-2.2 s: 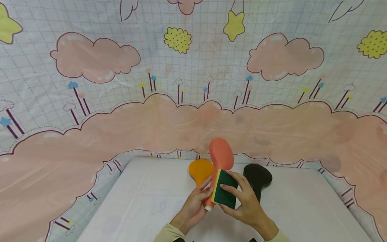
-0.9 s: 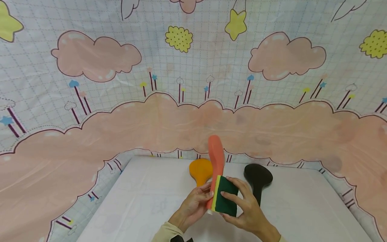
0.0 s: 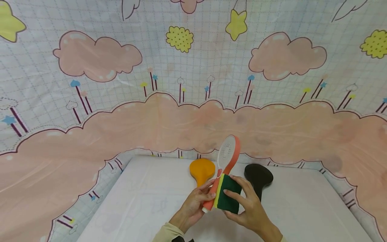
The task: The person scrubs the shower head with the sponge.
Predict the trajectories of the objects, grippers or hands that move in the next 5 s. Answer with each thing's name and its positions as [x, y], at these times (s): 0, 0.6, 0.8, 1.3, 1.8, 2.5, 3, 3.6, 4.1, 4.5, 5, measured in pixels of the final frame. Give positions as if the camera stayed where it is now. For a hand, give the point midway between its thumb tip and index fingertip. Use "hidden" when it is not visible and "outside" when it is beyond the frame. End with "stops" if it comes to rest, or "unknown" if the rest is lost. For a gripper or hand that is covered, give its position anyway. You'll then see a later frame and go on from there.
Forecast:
coral pink shower head: [223, 169] [221, 169] [222, 169] [223, 168] [223, 174] [222, 182] stops
green and yellow sponge: [228, 194] [224, 196] [224, 198] [230, 188] [236, 181] [250, 174] [254, 173] [250, 176] [242, 181] [246, 176] [245, 176]
left hand: [213, 185] [212, 184] [212, 183] [212, 186] [212, 191] [208, 198] [205, 199] [205, 196] stops
right hand: [218, 201] [215, 204] [215, 205] [221, 195] [228, 187] [240, 179] [246, 179] [239, 180] [232, 186] [235, 182] [234, 182]

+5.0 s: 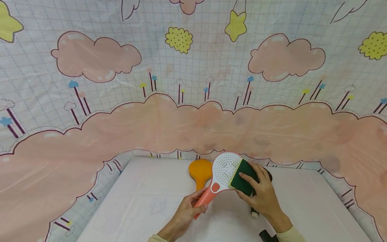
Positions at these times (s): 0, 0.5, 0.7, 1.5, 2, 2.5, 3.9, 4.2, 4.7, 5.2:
green and yellow sponge: [245, 177] [238, 183] [240, 180] [238, 178] [238, 176] [238, 171] [230, 180] [239, 176] stops
left hand: [205, 197] [206, 196] [206, 198] [207, 199] [208, 199] [210, 201] [210, 195] [210, 193] [209, 190] [211, 190]
right hand: [233, 183] [227, 189] [230, 186] [228, 184] [228, 182] [228, 176] [221, 186] [229, 182] stops

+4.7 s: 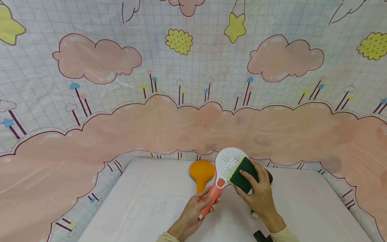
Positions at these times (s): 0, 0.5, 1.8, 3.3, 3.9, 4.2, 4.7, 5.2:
coral pink shower head: [223, 176] [224, 177] [221, 168] [219, 169] stops
green and yellow sponge: [244, 175] [241, 175] [225, 192] [221, 196] [226, 189] [226, 190] [222, 198] [224, 194]
left hand: [210, 190] [211, 190] [211, 182] stops
right hand: [233, 179] [230, 180] [215, 200] [213, 204] [217, 197] [217, 199] [213, 206] [214, 202]

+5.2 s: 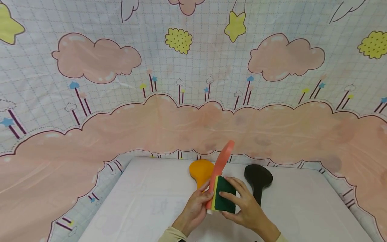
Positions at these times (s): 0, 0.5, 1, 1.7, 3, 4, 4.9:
coral pink shower head: [218, 170] [219, 171] [220, 171] [221, 176] [228, 178] [228, 182] [228, 183]
green and yellow sponge: [224, 194] [228, 187] [228, 188] [236, 180] [258, 187] stops
left hand: [210, 184] [212, 183] [212, 184] [211, 188] [224, 190] [226, 191] [216, 188]
right hand: [215, 202] [218, 196] [218, 195] [227, 185] [249, 190] [250, 194] [252, 190]

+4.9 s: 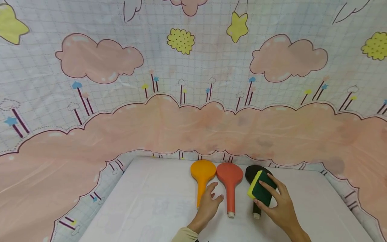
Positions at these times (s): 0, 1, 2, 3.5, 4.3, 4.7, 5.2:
green and yellow sponge: [262, 189] [249, 187] [249, 188] [245, 184] [236, 181] [240, 179] [241, 179]
orange shower head: [203, 179] [203, 179] [201, 180] [206, 174] [217, 175] [219, 176] [220, 176]
left hand: [217, 188] [196, 189] [195, 190] [197, 190] [206, 192] stops
right hand: [253, 191] [239, 190] [239, 191] [235, 187] [227, 185] [231, 183] [231, 183]

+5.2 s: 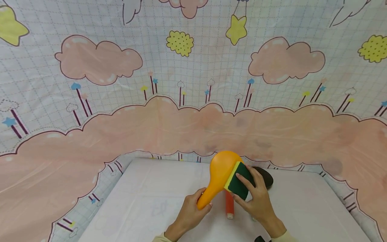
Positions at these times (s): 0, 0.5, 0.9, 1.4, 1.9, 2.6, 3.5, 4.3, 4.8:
green and yellow sponge: [239, 180] [237, 184] [244, 178] [242, 178] [239, 182] [245, 174] [236, 176] [238, 167] [229, 177]
orange shower head: [219, 177] [218, 178] [219, 183] [221, 182] [222, 181] [223, 184] [221, 186] [225, 188] [219, 192]
right hand: [230, 184] [229, 188] [235, 182] [234, 182] [231, 187] [235, 177] [228, 181] [229, 171] [217, 181]

